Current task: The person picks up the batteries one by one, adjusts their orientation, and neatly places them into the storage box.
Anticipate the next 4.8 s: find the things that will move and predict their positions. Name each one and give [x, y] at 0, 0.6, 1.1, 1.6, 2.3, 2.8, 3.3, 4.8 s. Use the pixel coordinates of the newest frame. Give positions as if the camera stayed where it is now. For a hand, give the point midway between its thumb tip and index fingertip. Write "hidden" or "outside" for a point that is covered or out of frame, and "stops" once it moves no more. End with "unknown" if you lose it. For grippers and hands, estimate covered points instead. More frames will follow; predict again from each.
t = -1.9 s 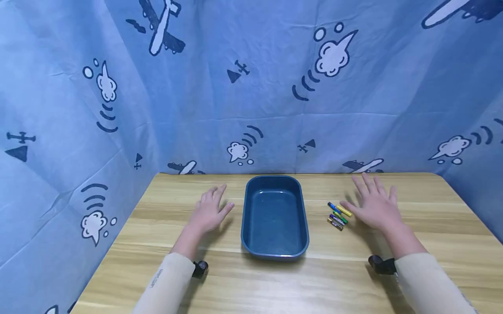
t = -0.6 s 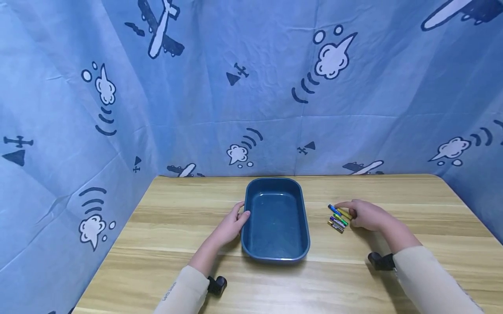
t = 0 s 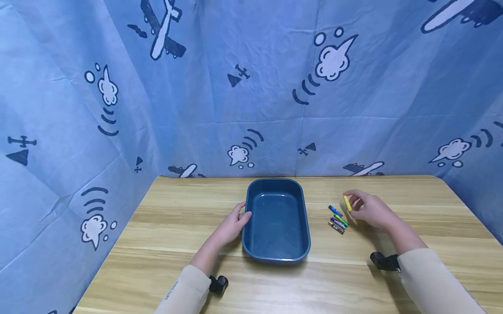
yellow battery: [347, 203] [339, 184] [329, 181] [319, 178] [309, 181] [299, 179] [293, 178] [275, 181]
right hand: [355, 203] [344, 185] [337, 181] [327, 177] [316, 179] [306, 179] [300, 178] [283, 181]

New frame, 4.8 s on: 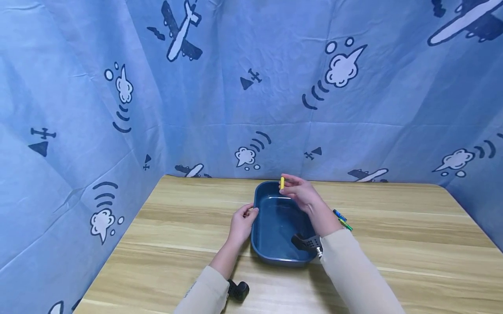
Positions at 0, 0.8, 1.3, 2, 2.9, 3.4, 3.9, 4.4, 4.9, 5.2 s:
yellow battery: [282, 183] [277, 187] [271, 193] [268, 203] [264, 206] stops
right hand: [290, 184] [284, 188] [278, 191] [275, 203] [271, 205] [272, 205] [272, 206] [279, 188] [322, 174] [338, 187]

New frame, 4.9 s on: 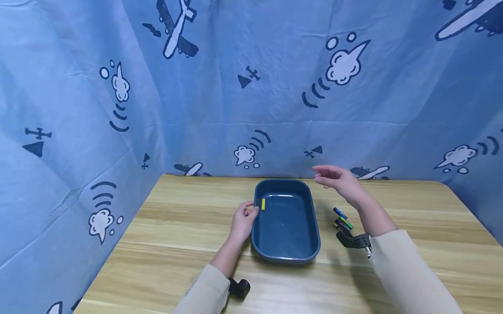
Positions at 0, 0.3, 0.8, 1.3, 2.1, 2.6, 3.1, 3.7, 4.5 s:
blue battery: [340, 213] [340, 213] [340, 213] [340, 213] [341, 212] [338, 191] [333, 180] [321, 179] [311, 174]
right hand: [322, 173] [338, 186] [350, 212] [348, 213] [349, 214] [346, 192] [339, 181] [328, 178] [320, 173]

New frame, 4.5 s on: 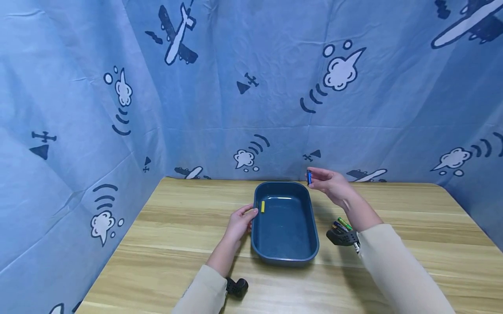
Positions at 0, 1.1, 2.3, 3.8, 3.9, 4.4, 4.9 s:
blue battery: [310, 177] [292, 178] [283, 181] [276, 192] [273, 193] [271, 200] [270, 204]
right hand: [318, 177] [301, 178] [291, 180] [283, 191] [281, 192] [279, 197] [278, 203]

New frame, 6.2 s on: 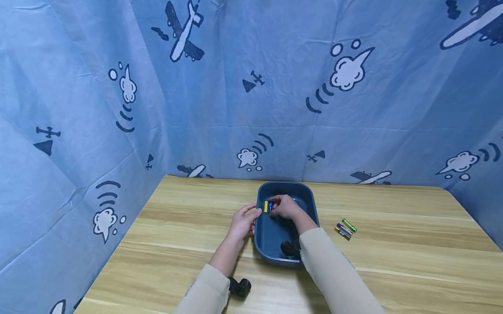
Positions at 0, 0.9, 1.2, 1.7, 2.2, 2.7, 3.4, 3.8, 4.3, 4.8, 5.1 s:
green battery: [349, 225] [349, 225] [349, 225] [349, 225] [349, 225] [349, 225] [349, 225] [350, 225] [347, 208] [340, 194] [335, 191]
right hand: [278, 206] [285, 199] [299, 180] [341, 191] [358, 225] [357, 228] [356, 228] [357, 228] [354, 209] [345, 194] [341, 191]

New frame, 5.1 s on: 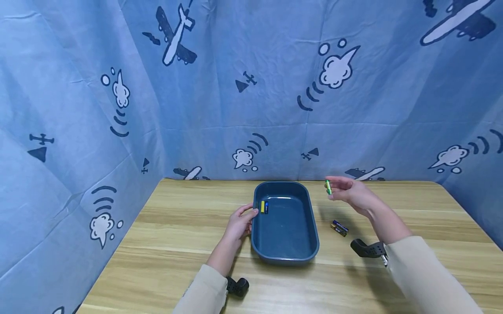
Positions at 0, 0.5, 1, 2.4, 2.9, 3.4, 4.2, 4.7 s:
green battery: [329, 188] [321, 187] [310, 186] [293, 183] [290, 183] [287, 185] [284, 185] [279, 186]
right hand: [334, 187] [326, 186] [317, 185] [301, 183] [298, 183] [296, 185] [292, 186] [288, 186]

